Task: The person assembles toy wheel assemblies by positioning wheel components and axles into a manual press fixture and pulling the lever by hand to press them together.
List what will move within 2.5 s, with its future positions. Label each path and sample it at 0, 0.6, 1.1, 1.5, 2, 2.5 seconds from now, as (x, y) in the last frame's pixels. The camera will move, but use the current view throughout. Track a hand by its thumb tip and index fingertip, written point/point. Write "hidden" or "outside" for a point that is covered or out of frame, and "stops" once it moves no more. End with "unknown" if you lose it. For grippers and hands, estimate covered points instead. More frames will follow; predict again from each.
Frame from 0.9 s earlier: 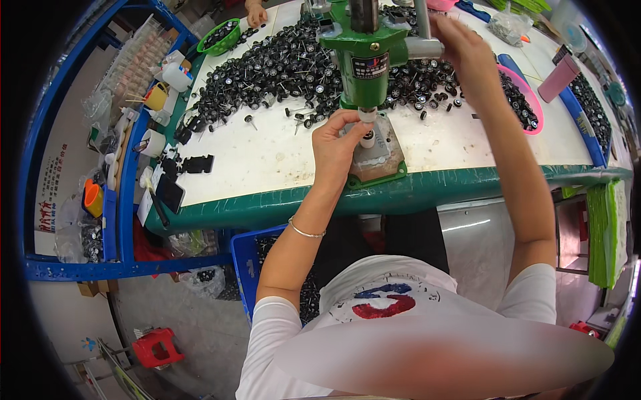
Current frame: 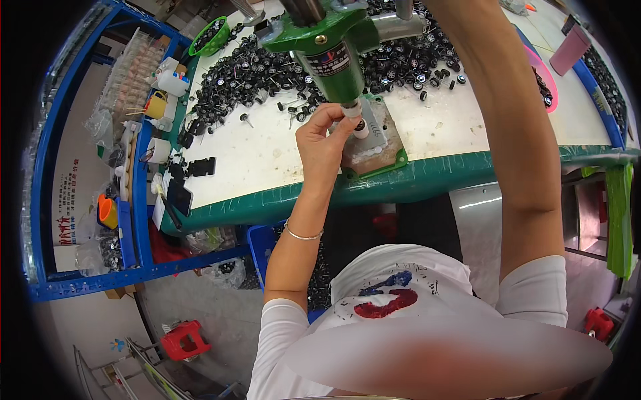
metal press lever: (404, 9) (422, 5) (420, 5) outside outside outside
left hand: (358, 120)/(356, 115) (359, 119)/(357, 115) (360, 116)/(359, 109) (361, 111)/(360, 104) (276, 244)/(274, 242) (247, 126)/(243, 130)

